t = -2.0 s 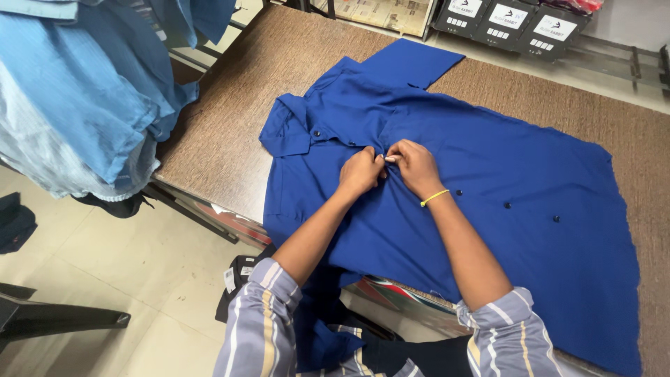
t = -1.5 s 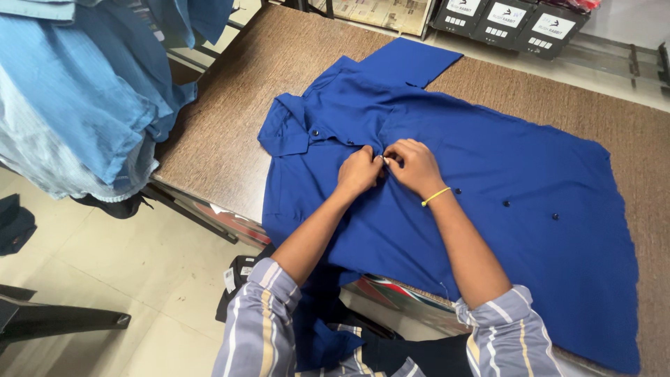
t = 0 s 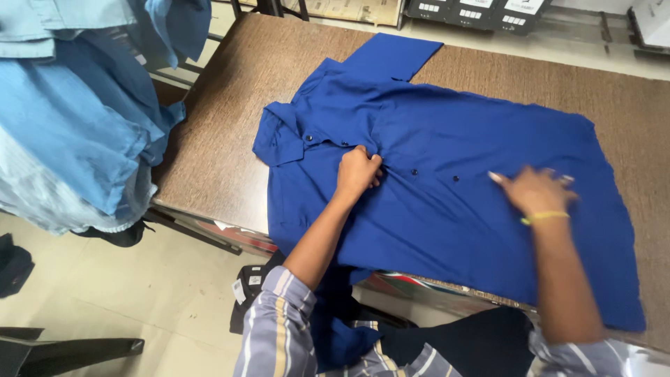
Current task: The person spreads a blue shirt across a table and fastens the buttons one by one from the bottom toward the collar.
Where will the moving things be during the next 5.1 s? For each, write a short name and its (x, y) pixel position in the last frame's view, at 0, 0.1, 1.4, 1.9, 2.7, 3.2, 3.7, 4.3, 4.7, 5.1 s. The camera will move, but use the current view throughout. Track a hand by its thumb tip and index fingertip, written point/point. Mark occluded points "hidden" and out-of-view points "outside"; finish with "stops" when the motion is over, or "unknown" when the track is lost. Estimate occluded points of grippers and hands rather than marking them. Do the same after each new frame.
left hand: (377, 155)/(372, 165) (378, 149)/(371, 165) (338, 131)/(312, 114) (334, 130)/(308, 113) (426, 170)/(417, 169) (424, 166)/(416, 167) (424, 178)/(415, 176) (427, 180)/(415, 179) (422, 176)/(415, 173) (422, 175)/(413, 173)
right hand: (492, 175)/(521, 175) (515, 193)/(551, 180) (419, 176)/(427, 169) (417, 167)/(426, 162) (428, 164)/(427, 161) (428, 163)/(428, 164) (452, 162)/(457, 161) (433, 180)/(428, 165) (429, 170)/(426, 163) (427, 171)/(429, 165)

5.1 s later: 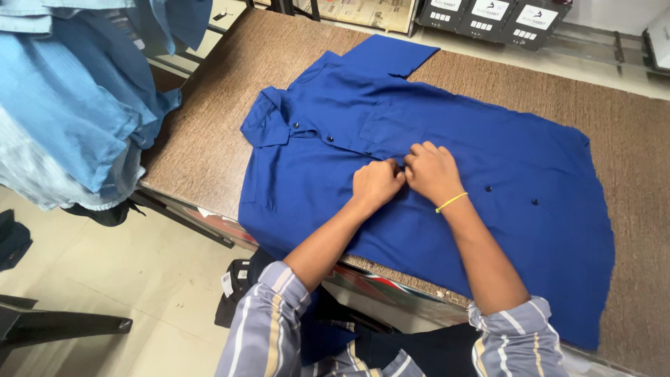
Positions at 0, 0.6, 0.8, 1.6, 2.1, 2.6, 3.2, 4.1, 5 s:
left hand: (402, 174)/(394, 172) (402, 173)/(395, 184) (400, 172)/(396, 180) (403, 170)/(402, 175) (405, 163)/(402, 168) (400, 162)/(400, 164) stops
right hand: (407, 170)/(409, 165) (411, 171)/(409, 166) (411, 163)/(410, 161) (416, 160)/(416, 162) (416, 160)/(416, 161) (415, 160)/(412, 162) (410, 168)/(411, 162) (413, 160)/(410, 156) (415, 163)/(408, 156)

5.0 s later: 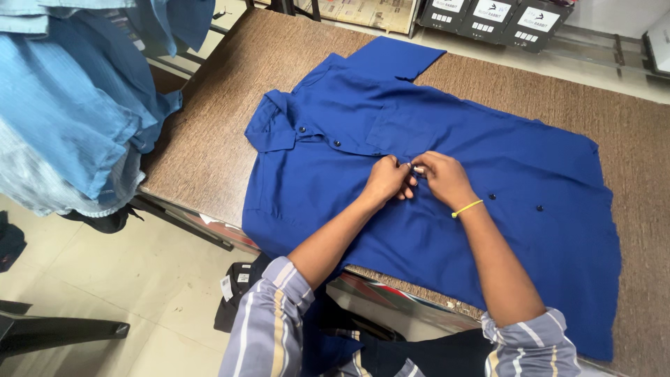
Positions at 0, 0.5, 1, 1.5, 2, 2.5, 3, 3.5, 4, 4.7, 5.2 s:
right hand: (423, 169)/(416, 161) (418, 171)/(414, 164) (417, 171)/(416, 165) (418, 170)/(415, 164) (417, 172)/(415, 165) (423, 168)/(416, 162) (422, 169)/(415, 164) (422, 168)/(414, 163) (480, 156)/(492, 156) (527, 174)/(556, 163) (535, 180)/(547, 169)

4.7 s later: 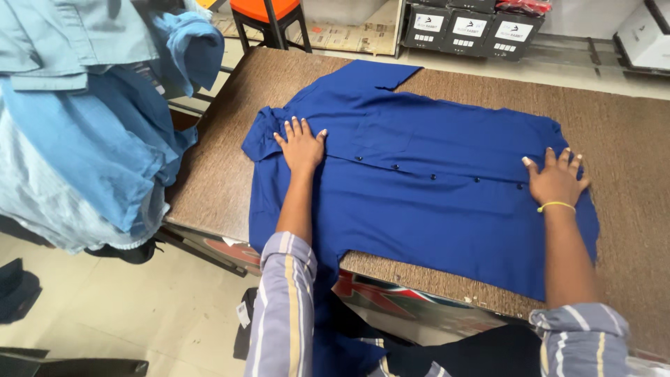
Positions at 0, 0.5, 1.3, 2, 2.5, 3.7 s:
left hand: (324, 130)/(300, 117) (317, 121)/(301, 109) (320, 132)/(314, 124) stops
right hand: (525, 163)/(551, 150) (533, 168)/(542, 157) (530, 168)/(541, 155) (537, 170)/(541, 157) stops

